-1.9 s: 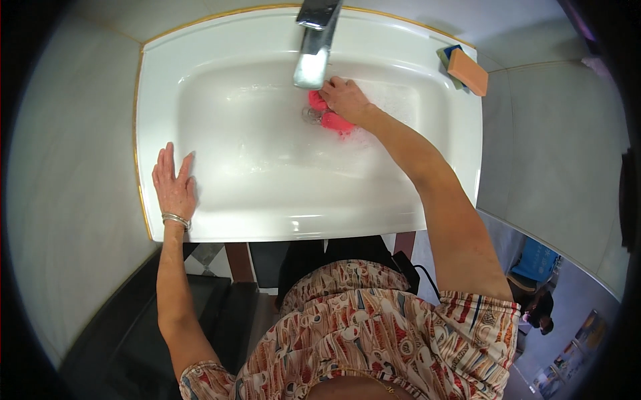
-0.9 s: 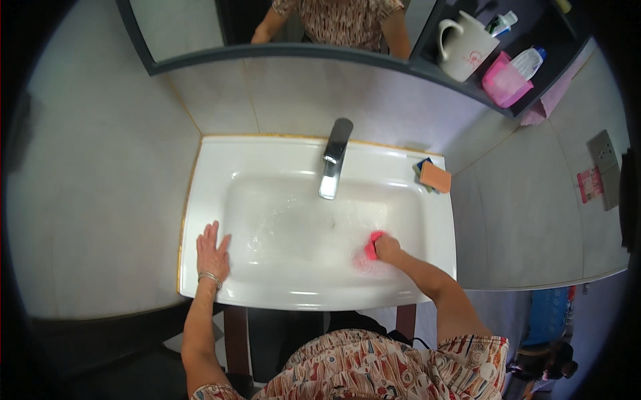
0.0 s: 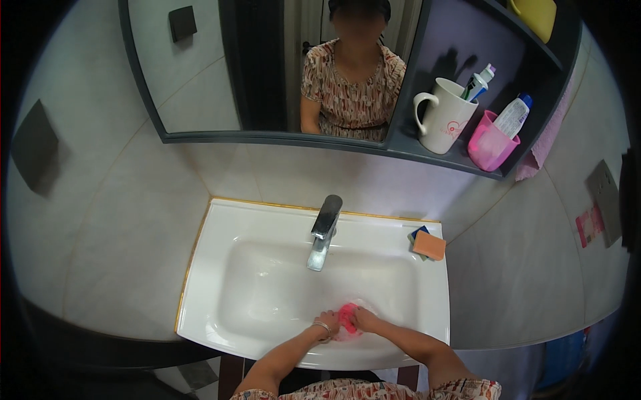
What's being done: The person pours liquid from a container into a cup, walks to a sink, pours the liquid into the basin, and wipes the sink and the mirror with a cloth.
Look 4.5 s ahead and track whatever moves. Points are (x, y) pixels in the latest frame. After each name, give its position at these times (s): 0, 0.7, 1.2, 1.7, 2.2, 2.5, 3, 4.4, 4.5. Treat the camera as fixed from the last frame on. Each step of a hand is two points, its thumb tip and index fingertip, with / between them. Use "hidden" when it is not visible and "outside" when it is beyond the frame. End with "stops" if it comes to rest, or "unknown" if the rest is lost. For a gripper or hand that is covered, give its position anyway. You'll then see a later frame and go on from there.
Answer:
pink cleaning cloth: (348, 318) (277, 302) (288, 301) (320, 325) (275, 287) (277, 300) (303, 320) (335, 281) (355, 284)
left hand: (342, 326)/(338, 315) (268, 293)/(269, 287) (280, 301)/(279, 287) (312, 327)/(320, 314) (270, 279)/(272, 274) (278, 298)/(282, 289) (299, 314)/(301, 308) (330, 276)/(327, 271) (354, 280)/(351, 273)
right hand: (348, 322)/(352, 316) (279, 317)/(279, 311) (297, 300)/(296, 295) (335, 332)/(332, 328) (286, 300)/(279, 297) (293, 315)/(291, 314) (316, 330)/(319, 328) (352, 281)/(349, 279) (372, 284)/(370, 283)

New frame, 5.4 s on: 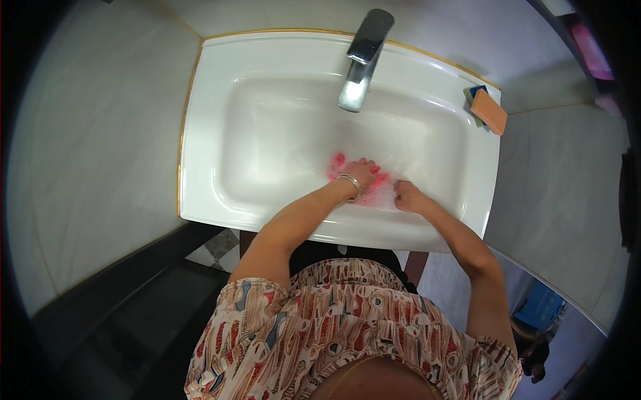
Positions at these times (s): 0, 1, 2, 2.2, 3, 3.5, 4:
pink cleaning cloth: (365, 180) (292, 130) (296, 136) (293, 128) (330, 179) (368, 187) (379, 191)
left hand: (369, 184)/(376, 170) (288, 121)/(289, 109) (294, 127)/(298, 118) (297, 117)/(299, 102) (328, 178)/(331, 158) (347, 173)/(354, 162) (241, 186)/(245, 162)
right hand: (400, 198)/(399, 198) (302, 127)/(303, 126) (301, 138)/(302, 132) (303, 125)/(302, 123) (346, 181)/(343, 179) (374, 182)/(375, 166) (390, 198)/(384, 186)

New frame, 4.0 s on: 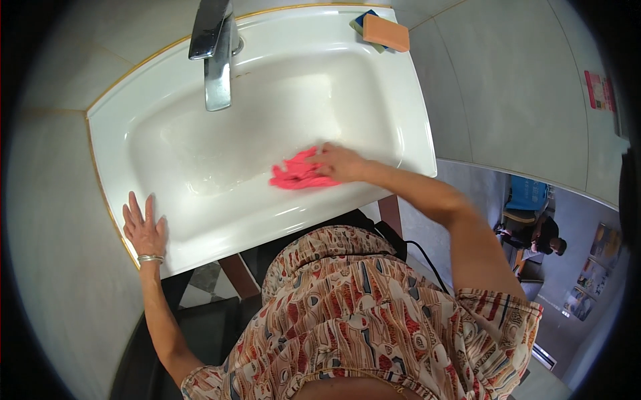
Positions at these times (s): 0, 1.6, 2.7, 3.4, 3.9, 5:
pink cleaning cloth: (303, 171) (340, 136) (333, 131) (206, 172) (216, 136) (326, 85)
left hand: (158, 223)/(150, 196) (158, 209)/(148, 185) (157, 209)/(145, 185) (166, 211)/(153, 182) (165, 209)/(151, 181) (156, 210)/(144, 184)
right hand: (319, 174)/(308, 163) (363, 132)/(345, 115) (356, 132)/(327, 107) (214, 162)/(208, 154) (222, 131)/(213, 118) (351, 71)/(343, 67)

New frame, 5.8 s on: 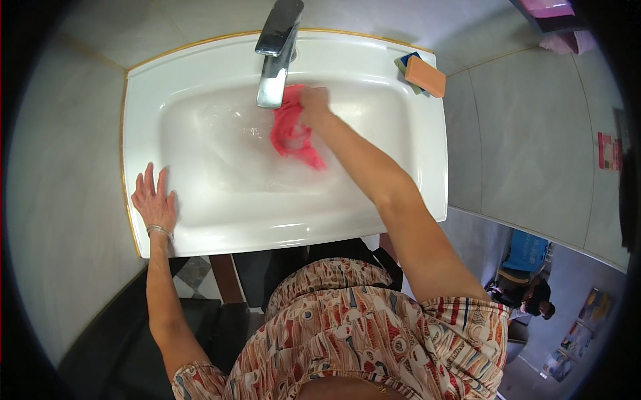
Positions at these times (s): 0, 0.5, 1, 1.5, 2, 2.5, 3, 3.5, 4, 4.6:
pink cleaning cloth: (291, 127) (364, 113) (298, 104) (217, 115) (218, 135) (234, 140) (230, 166) (238, 137) (235, 171) (344, 172)
left hand: (168, 197)/(162, 169) (173, 190)/(169, 162) (187, 184)/(182, 155) (189, 190)/(183, 161) (191, 188)/(179, 158) (190, 175)/(177, 149) (192, 175)/(179, 151) (189, 168)/(179, 144) (178, 172)/(170, 146) (171, 175)/(164, 151)
right hand: (298, 99)/(300, 97) (402, 84)/(391, 85) (288, 78)/(288, 82) (192, 96)/(193, 95) (178, 150)/(185, 117) (189, 157)/(187, 138) (203, 209)/(190, 183) (197, 162)/(198, 151) (221, 213)/(217, 199) (364, 194)/(359, 185)

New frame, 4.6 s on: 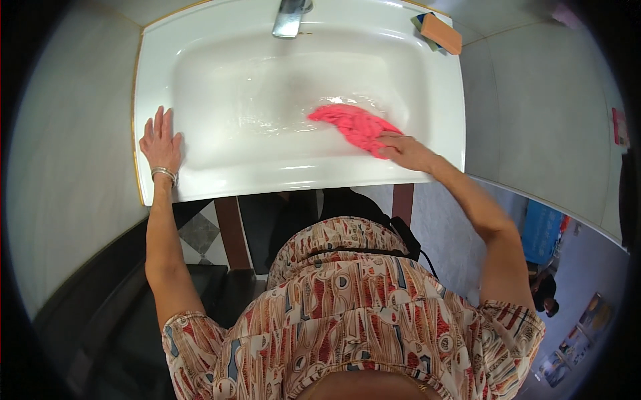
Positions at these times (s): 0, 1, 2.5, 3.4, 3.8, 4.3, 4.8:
pink cleaning cloth: (361, 128) (298, 101) (274, 106) (269, 104) (278, 95) (279, 135) (263, 39)
left hand: (175, 135)/(168, 110) (284, 107)/(291, 97) (247, 117)/(284, 98) (276, 101)/(284, 105) (296, 106)/(288, 112) (252, 120)/(250, 109) (184, 172)/(165, 150)
right hand: (381, 152)/(376, 143) (313, 70)/(304, 77) (280, 61)/(251, 86) (241, 72)/(234, 77) (266, 75)/(261, 81) (270, 143)/(261, 134) (266, 32)/(271, 27)

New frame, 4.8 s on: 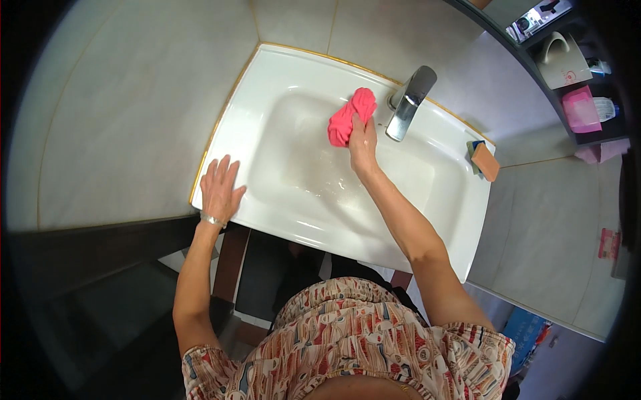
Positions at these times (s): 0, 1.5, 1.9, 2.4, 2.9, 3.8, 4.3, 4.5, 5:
pink cleaning cloth: (351, 117) (379, 101) (336, 80) (380, 96) (296, 71) (359, 84) (272, 74) (262, 100) (275, 68)
left hand: (241, 188)/(236, 162) (252, 200)/(245, 175) (251, 200)/(245, 175) (254, 196)/(249, 172) (249, 202)/(242, 180) stops
right hand: (356, 114)/(359, 109) (381, 98)/(387, 100) (332, 76)/(338, 73) (383, 90)/(397, 87) (279, 76)/(294, 60) (349, 83)/(359, 73) (265, 73)/(269, 68) (259, 101)/(261, 97) (267, 63)/(267, 54)

